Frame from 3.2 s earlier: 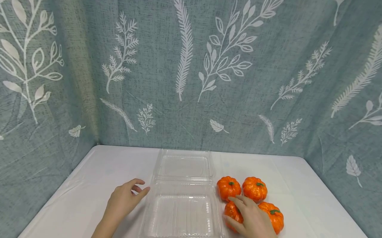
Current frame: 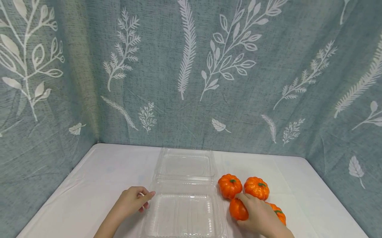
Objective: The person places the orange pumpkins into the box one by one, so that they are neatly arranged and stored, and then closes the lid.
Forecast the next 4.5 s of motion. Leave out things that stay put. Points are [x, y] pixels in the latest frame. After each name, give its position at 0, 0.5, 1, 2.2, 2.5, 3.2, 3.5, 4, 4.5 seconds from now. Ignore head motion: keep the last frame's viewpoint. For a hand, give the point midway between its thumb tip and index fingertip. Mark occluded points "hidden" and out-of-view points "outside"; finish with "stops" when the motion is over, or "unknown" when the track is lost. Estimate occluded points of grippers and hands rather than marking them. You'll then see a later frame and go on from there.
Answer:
small orange pumpkin: [242, 209] [243, 213] [244, 210] [225, 200] [218, 195] [199, 191] [189, 193] [178, 200] [173, 200]
right hand: [226, 207] [229, 210] [230, 208] [213, 196] [205, 192] [187, 188] [178, 191] [167, 195] [162, 194]

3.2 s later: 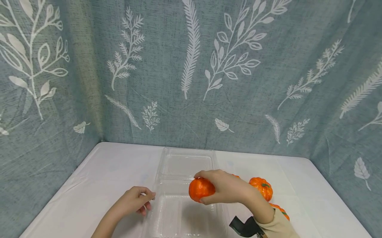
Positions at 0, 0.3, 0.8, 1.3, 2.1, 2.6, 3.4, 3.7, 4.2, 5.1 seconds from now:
small orange pumpkin: [202, 190] [192, 193] [181, 199] [176, 199] stops
right hand: [190, 188] [181, 191] [170, 194] [165, 193] [165, 191] [168, 189] [171, 186] [171, 186] [173, 184] [192, 192]

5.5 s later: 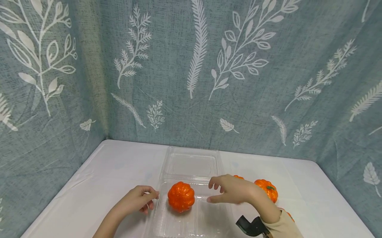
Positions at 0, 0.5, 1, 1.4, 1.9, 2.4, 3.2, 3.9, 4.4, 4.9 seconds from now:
right hand: [201, 194] [217, 196] [232, 195] [244, 198] [255, 205] [258, 210] [257, 214] stops

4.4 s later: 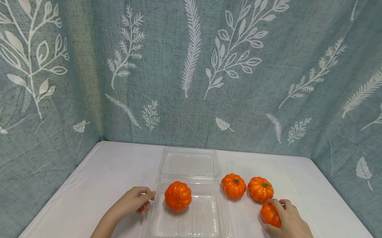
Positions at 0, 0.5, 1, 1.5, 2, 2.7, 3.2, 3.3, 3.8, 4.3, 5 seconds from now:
small orange pumpkin: [275, 216] [274, 215] [274, 213] [274, 212] [274, 213] [274, 216] [275, 224] [274, 225] [274, 223] [275, 222] [268, 217]
right hand: [254, 212] [255, 212] [255, 211] [255, 210] [256, 210] [256, 213] [256, 221] [256, 221] [256, 220] [258, 221] [251, 216]

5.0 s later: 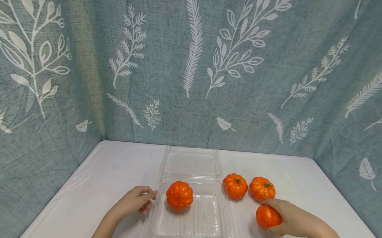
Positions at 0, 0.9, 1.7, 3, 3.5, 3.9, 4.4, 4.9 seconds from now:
small orange pumpkin: [270, 217] [248, 205] [216, 198] [179, 213] [177, 218] [178, 221] stops
right hand: [253, 216] [233, 202] [205, 197] [167, 210] [165, 214] [166, 217] stops

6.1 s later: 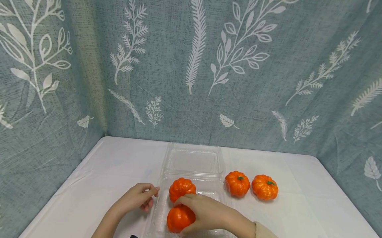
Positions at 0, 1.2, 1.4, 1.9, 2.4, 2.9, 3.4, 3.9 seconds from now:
small orange pumpkin: [181, 219] [171, 218] stops
right hand: [170, 217] [182, 209] [190, 213] [202, 219] [214, 218] [229, 209] [233, 198] [232, 186]

